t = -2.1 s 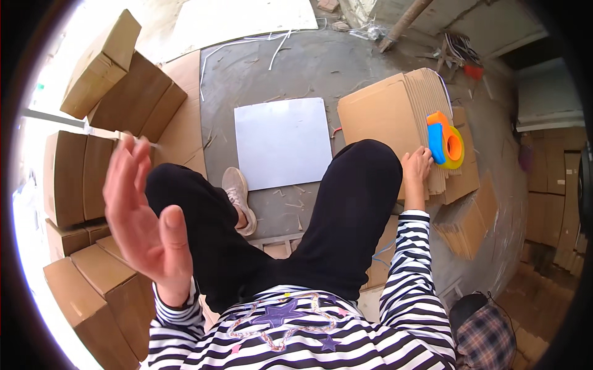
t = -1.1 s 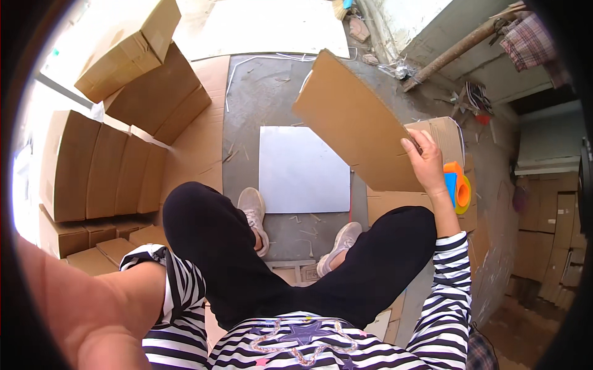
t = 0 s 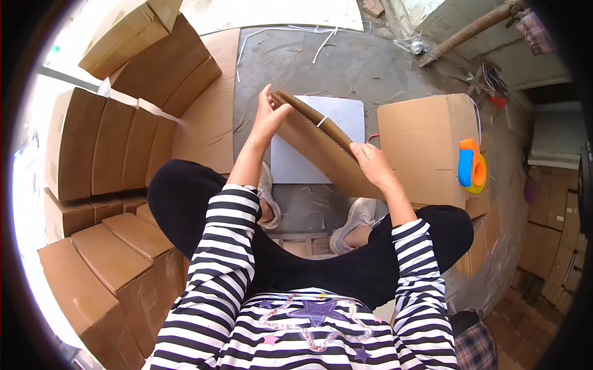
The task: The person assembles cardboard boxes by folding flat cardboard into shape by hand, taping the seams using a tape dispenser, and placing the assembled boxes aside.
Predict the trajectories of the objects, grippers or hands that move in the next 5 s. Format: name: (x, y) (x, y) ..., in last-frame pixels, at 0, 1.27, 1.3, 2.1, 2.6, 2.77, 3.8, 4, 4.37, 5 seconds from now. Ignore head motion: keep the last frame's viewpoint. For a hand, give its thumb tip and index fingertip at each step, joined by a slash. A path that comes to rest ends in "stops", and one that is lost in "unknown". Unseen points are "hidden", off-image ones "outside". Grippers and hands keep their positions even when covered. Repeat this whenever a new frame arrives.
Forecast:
brown cardboard box: (322, 144) (327, 133) (327, 133) (327, 134) (329, 139) (329, 142) (328, 148) (329, 148) (330, 142) (339, 145)
left hand: (290, 104)/(274, 91) (277, 110)/(269, 109) (279, 113)/(270, 109) (294, 124)/(273, 107) (316, 129)/(320, 98) (315, 137)/(315, 111) (333, 183)/(327, 184) (343, 193)/(335, 199) (337, 151)/(322, 120) (341, 155)/(332, 125)
right hand: (352, 147)/(349, 150) (378, 158)/(386, 138) (378, 157)/(387, 137) (332, 159)/(351, 152) (360, 131)/(367, 133) (380, 131)/(391, 130) (316, 94)/(318, 95) (312, 93)/(317, 94) (348, 91)/(353, 87) (356, 121)/(362, 118)

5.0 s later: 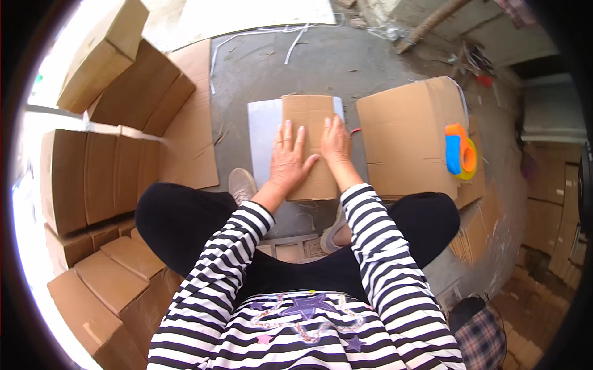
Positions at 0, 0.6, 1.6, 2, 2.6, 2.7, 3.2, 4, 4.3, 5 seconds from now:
brown cardboard box: (310, 146) (305, 147) (299, 151) (295, 158) (295, 158) (295, 158) (295, 158) (295, 158) (288, 154) (286, 155)
blue and orange tape dispenser: (460, 153) (455, 146) (307, 108) (300, 109) (303, 109) (302, 109) (298, 111) (312, 109) stops
left hand: (313, 156)/(299, 128) (308, 156)/(295, 128) (320, 155)/(299, 127) (275, 115)/(277, 113) (271, 100)/(283, 106) (269, 101)/(282, 106) (276, 101)/(283, 107) (276, 111)/(282, 117) (285, 114)/(287, 118) (286, 133)/(286, 119)
right hand: (325, 119)/(332, 115) (443, 144)/(457, 147) (315, 93)/(316, 104) (304, 101)/(312, 111) (306, 102)/(315, 109) (304, 102)/(314, 110) (298, 102)/(311, 110) (308, 103)/(319, 108) (312, 105)/(323, 106) (307, 101)/(326, 109)

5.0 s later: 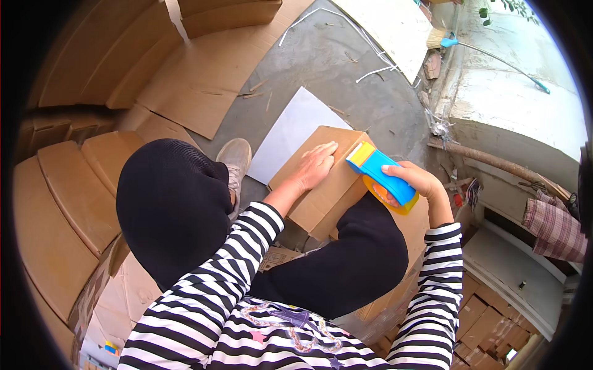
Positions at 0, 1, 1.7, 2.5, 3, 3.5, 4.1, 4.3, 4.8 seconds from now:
brown cardboard box: (322, 182) (333, 185) (345, 184) (339, 185) (336, 185) (335, 184) (337, 180) (321, 174) (331, 182)
blue and orange tape dispenser: (382, 176) (377, 175) (387, 196) (378, 198) (383, 211) (350, 183) (383, 154) (376, 154) (381, 167)
left hand: (331, 159)/(337, 144) (336, 182)/(334, 151) (337, 179)/(349, 155) unknown
right hand: (384, 166)/(383, 177) (383, 174)/(379, 177) (391, 195)/(386, 192) (384, 200)/(375, 196) (388, 212)/(381, 211) (349, 176)/(353, 177) (376, 150)/(374, 161) (370, 150)/(368, 161) (381, 167)/(375, 169)

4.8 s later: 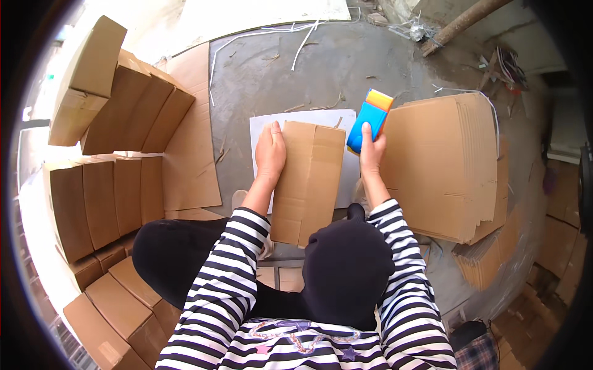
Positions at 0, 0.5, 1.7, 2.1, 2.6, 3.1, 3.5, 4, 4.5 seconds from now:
blue and orange tape dispenser: (370, 122) (393, 184) (359, 218) (353, 204) (352, 200) (357, 199) (351, 198) (350, 203) (370, 200)
left hand: (278, 123)/(275, 135) (316, 155)/(341, 147) (252, 183)/(256, 190) (277, 177)/(280, 182) (286, 181)/(286, 184) (292, 183)/(289, 177) (303, 186)/(276, 167) (298, 188)/(283, 165) (313, 185)/(283, 160)
right hand: (365, 124)/(369, 128) (412, 216)/(408, 171) (358, 227)/(374, 212) (346, 208)/(371, 200) (343, 203)/(368, 194) (343, 200)/(367, 191) (338, 202)/(362, 190) (343, 208)/(364, 197) (362, 204)/(377, 193)

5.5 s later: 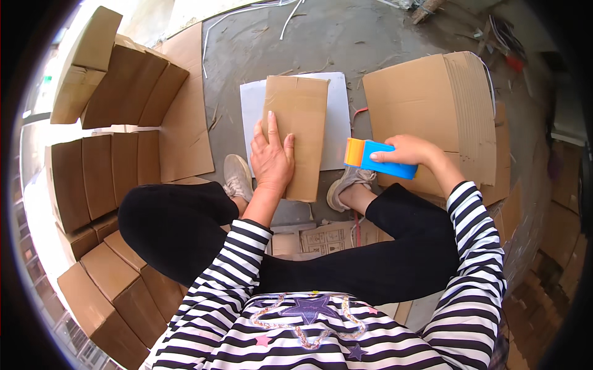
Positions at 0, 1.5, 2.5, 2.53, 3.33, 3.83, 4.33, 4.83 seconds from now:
blue and orange tape dispenser: (380, 158) (351, 111) (344, 112) (341, 109) (368, 139) (381, 73) (374, 76) (373, 79)
left hand: (291, 136)/(270, 113) (261, 126)/(282, 133) (276, 140)/(263, 137) (273, 141)/(265, 139) (256, 104)/(230, 89) (267, 137)/(240, 114) (303, 156)/(309, 133) (314, 166)/(308, 129)
right hand: (374, 157)/(386, 153) (337, 113)/(353, 123) (328, 116)/(349, 122) (326, 114)/(347, 119) (359, 138)/(375, 149) (367, 78)/(388, 82) (357, 82)/(383, 87) (355, 86)/(382, 88)

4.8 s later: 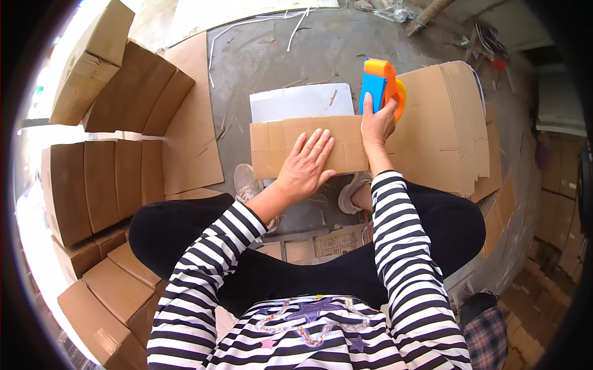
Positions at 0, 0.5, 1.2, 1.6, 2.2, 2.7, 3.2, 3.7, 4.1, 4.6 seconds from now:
blue and orange tape dispenser: (381, 89) (376, 89) (359, 144) (329, 162) (348, 144) stops
left hand: (333, 169)/(327, 135) (337, 122)/(319, 128) (317, 106)/(321, 105) (273, 142)/(274, 150) (226, 143)/(231, 150) (240, 146)/(245, 152) (260, 144)/(266, 148) (263, 155)/(263, 161) (277, 139)/(270, 138) (289, 142)/(264, 141)
right hand: (366, 95)/(388, 96) (363, 96)/(385, 97) (370, 168)/(376, 137) (344, 178)/(350, 155) (351, 149)/(369, 137) (338, 145)/(362, 135) (332, 146)/(355, 132) (330, 142)/(356, 132) (333, 142)/(359, 128) (328, 143)/(357, 128)

